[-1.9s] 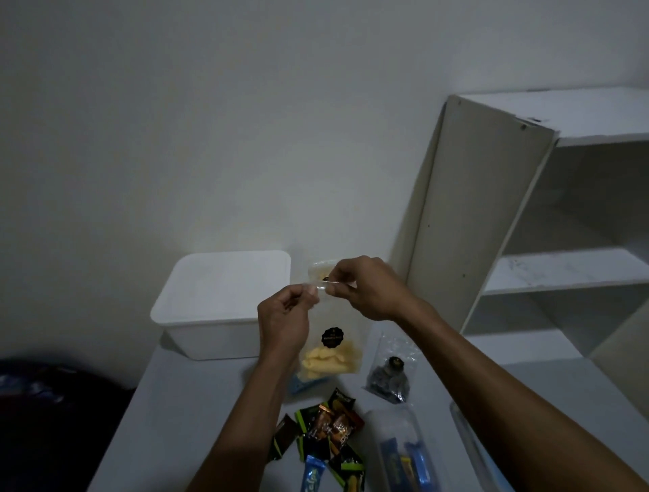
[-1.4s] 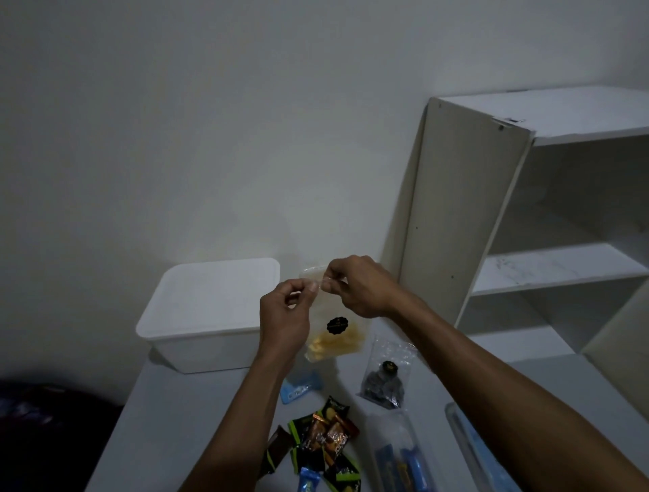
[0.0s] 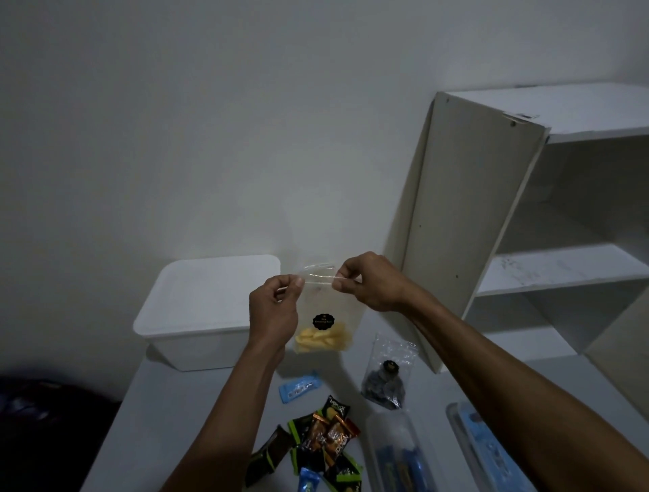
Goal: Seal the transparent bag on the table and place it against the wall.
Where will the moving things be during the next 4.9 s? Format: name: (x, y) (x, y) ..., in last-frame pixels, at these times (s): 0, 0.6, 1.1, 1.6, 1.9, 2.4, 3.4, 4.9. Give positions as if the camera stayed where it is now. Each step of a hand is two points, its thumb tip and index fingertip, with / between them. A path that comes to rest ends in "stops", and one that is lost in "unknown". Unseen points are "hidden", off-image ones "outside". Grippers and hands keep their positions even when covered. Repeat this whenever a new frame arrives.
clear zip bag of yellow stick snacks: (323, 318) (319, 315) (321, 319) (329, 324) (329, 324) (327, 328) (320, 322) (338, 310)
left hand: (297, 278)/(300, 278) (291, 277)/(293, 275) (286, 277)/(288, 277) (311, 282)/(314, 284) (316, 272)/(315, 287) (312, 284)/(313, 292) (322, 299)/(324, 315) (313, 289)/(314, 286)
right hand: (333, 282)/(340, 288) (345, 281)/(353, 287) (351, 279)/(358, 284) (332, 284)/(335, 289) (326, 279)/(335, 293) (320, 284)/(326, 298) (330, 294)/(335, 311) (368, 281)/(367, 285)

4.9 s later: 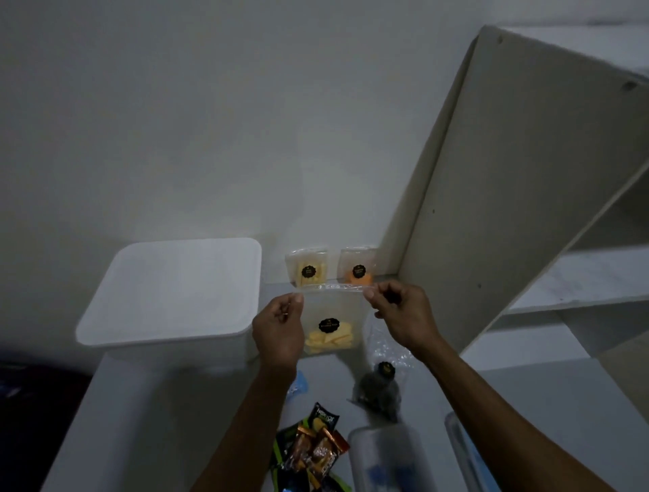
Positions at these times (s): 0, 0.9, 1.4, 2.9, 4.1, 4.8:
clear zip bag of yellow stick snacks: (330, 322) (313, 284) (323, 294) stops
clear zip bag of dark cookies: (383, 379) (383, 379) (383, 379) (352, 342) (312, 366) (294, 357)
left hand: (299, 297)/(300, 293) (286, 262)/(284, 262) (296, 276)/(292, 280) (332, 332)/(334, 334) (280, 303)/(287, 308) (267, 292)/(272, 298)
right hand: (369, 290)/(367, 294) (333, 253)/(335, 253) (347, 276)/(348, 272) (372, 325)/(371, 331) (295, 297)/(299, 295) (297, 294)/(302, 295)

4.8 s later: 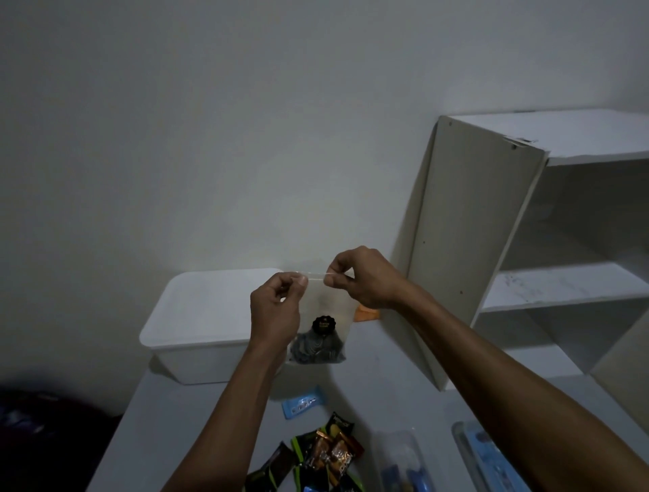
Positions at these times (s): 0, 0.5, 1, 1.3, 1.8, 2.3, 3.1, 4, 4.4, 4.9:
clear zip bag of dark cookies: (321, 323) (318, 315) (316, 316) (316, 318) (324, 324) (324, 329) (321, 334) (339, 345) (377, 338) (380, 302)
left hand: (303, 277)/(307, 280) (295, 276)/(298, 278) (288, 278)/(291, 279) (289, 279)/(292, 280) (308, 277)/(302, 278) (312, 290)/(307, 310) (315, 300)/(320, 309) (311, 296)/(303, 299) (344, 312)/(345, 310) (358, 289)/(360, 289)
right hand: (323, 278)/(327, 280) (327, 277)/(330, 279) (334, 277)/(340, 280) (334, 282)/(344, 285) (328, 282)/(338, 295) (325, 287)/(328, 301) (326, 300)/(327, 313) (361, 309)/(358, 315) (398, 310)/(395, 311) (399, 288)/(397, 291)

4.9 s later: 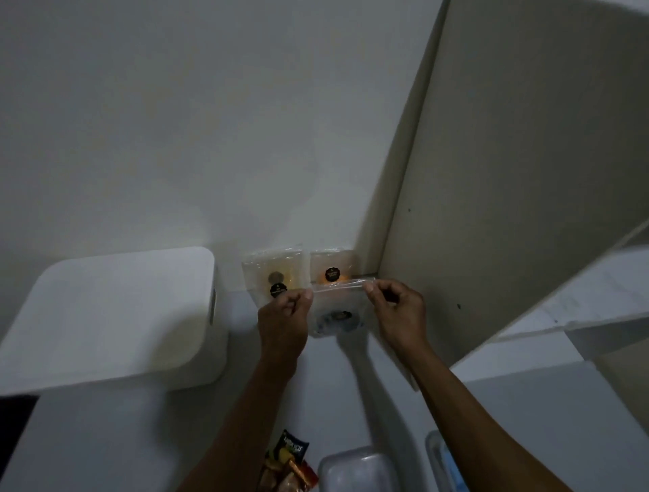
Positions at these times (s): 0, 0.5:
clear zip bag of dark cookies: (340, 310) (340, 279)
left hand: (308, 292)/(312, 291) (315, 261)/(317, 261)
right hand: (369, 285)/(367, 290) (363, 257)/(362, 259)

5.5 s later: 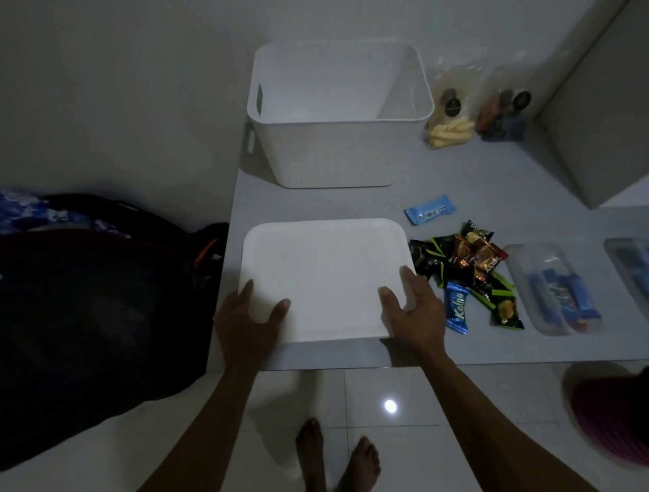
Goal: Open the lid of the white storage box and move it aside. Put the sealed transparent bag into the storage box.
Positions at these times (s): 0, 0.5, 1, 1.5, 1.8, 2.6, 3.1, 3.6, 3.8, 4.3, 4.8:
clear zip bag of yellow stick snacks: (452, 109) (452, 109) (452, 109) (452, 109) (452, 109) (452, 109) (456, 109) (462, 112) (466, 100) outside outside
clear zip bag of dark cookies: (513, 105) (513, 105) (513, 105) (513, 105) (513, 105) (513, 105) (514, 107) (518, 104) (529, 99) outside outside
white storage box lid: (324, 279) (329, 274) (328, 272) (334, 261) stops
left hand: (286, 301)/(248, 285) (293, 300)/(256, 282) (293, 298)/(255, 280) (358, 257)/(323, 232) (491, 169)/(464, 147) (470, 67)/(431, 67) (461, 69)/(446, 60) (478, 58)/(460, 74) (481, 47)/(472, 59) outside outside
right hand: (384, 287)/(407, 267) (386, 288)/(406, 268) (384, 293)/(405, 267) (467, 261)/(483, 246) (581, 182)/(588, 173) (583, 57)/(584, 35) (563, 65)/(558, 51) (561, 58)/(556, 64) (576, 46)/(568, 52) outside outside

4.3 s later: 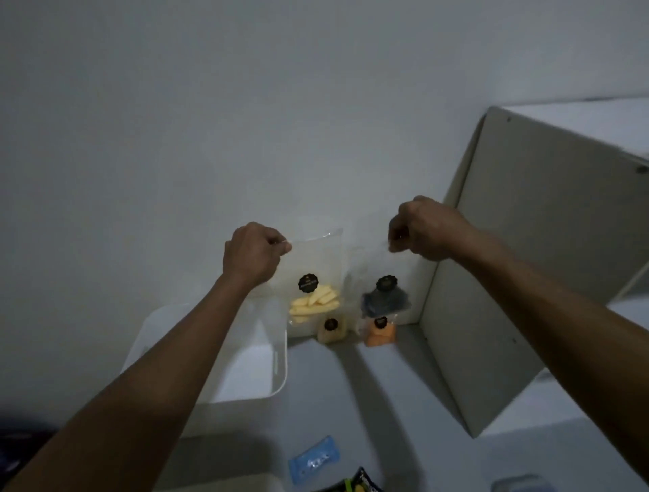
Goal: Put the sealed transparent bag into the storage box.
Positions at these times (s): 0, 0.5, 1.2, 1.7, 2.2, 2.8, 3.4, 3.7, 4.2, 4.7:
clear zip bag of yellow stick snacks: (309, 281) (215, 293) (250, 336) (254, 338) stops
clear zip bag of dark cookies: (383, 283) (242, 309) (261, 345) stops
left hand: (288, 242)/(285, 243) (190, 257)/(188, 258) (239, 302)/(236, 303) (238, 309)/(236, 307) (229, 303)/(223, 297) (295, 308)/(288, 295) (327, 319)/(308, 319) (327, 316)/(314, 317) (328, 315)/(319, 313) (330, 316)/(326, 313)
right hand: (391, 246)/(392, 245) (240, 265)/(242, 261) (258, 321)/(262, 325) (260, 322)/(263, 320) (263, 322)/(275, 305) (371, 318)/(379, 301) (398, 315)/(405, 305) (393, 312)/(399, 309) (390, 310)/(401, 306) (395, 301)/(392, 300)

